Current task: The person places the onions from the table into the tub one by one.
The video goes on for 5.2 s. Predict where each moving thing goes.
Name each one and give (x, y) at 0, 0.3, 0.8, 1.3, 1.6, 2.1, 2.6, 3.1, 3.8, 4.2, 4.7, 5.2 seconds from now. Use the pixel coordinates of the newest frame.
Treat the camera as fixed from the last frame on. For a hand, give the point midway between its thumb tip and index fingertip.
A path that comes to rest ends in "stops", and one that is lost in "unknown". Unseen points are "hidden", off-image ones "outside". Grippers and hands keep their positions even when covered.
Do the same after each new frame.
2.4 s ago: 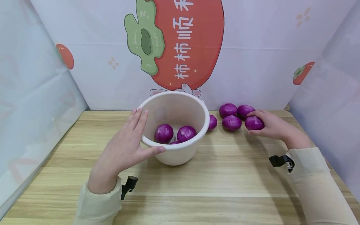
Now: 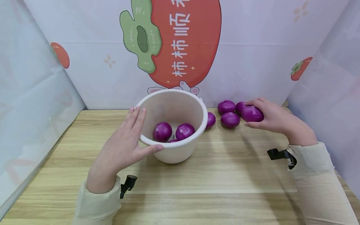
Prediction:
purple onion: (252, 114) (249, 113) (246, 112) (243, 111) (242, 110) (238, 108) (231, 105) (227, 102) (219, 101) (216, 100) (209, 102) (201, 104)
right hand: (245, 116) (242, 115) (239, 115) (236, 114) (235, 112) (231, 110) (226, 106) (220, 104) (213, 103) (209, 103) (201, 105) (191, 107)

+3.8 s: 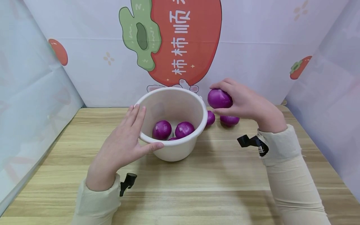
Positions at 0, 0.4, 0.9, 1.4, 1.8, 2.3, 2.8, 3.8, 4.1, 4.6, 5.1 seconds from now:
purple onion: (219, 99) (216, 99) (209, 100) (201, 102) (194, 106) (188, 110) (186, 114) (175, 118) stops
right hand: (213, 101) (209, 101) (201, 104) (191, 105) (186, 109) (179, 114) (177, 118) (178, 121) (182, 117) (188, 109) (195, 109)

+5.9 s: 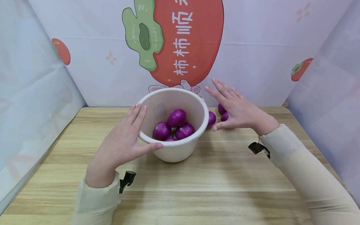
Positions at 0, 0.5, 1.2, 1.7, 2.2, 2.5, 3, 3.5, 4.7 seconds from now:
right hand: (210, 109) (210, 114) (206, 121) (207, 121) (208, 123) (208, 123) (208, 123) (209, 122) (210, 119)

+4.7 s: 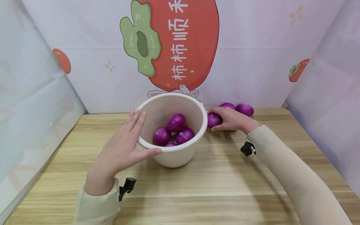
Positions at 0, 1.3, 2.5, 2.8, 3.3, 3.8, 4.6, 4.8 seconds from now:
purple onion: (214, 120) (216, 115) (216, 111) (217, 110) (216, 109) (217, 107) stops
right hand: (210, 123) (213, 117) (214, 112) (214, 111) (215, 110) (216, 108) stops

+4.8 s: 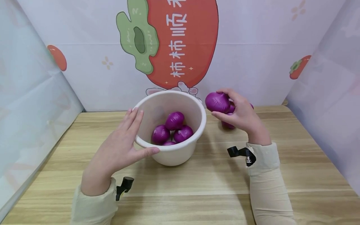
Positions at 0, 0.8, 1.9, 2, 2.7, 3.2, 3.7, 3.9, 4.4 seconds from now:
purple onion: (217, 103) (218, 101) (202, 109) (200, 110) (193, 114) (189, 117) (181, 138) stops
right hand: (216, 103) (216, 102) (199, 113) (197, 114) (190, 117) (186, 119) stops

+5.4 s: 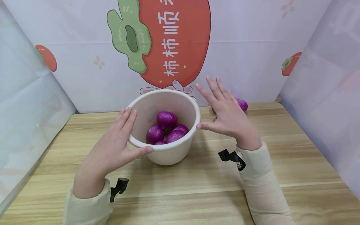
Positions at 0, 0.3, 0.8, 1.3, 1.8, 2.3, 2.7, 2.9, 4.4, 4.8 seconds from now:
right hand: (196, 106) (203, 103) (213, 99) (215, 103) (216, 109) (217, 112) (217, 113) (218, 113) (219, 120) (219, 119)

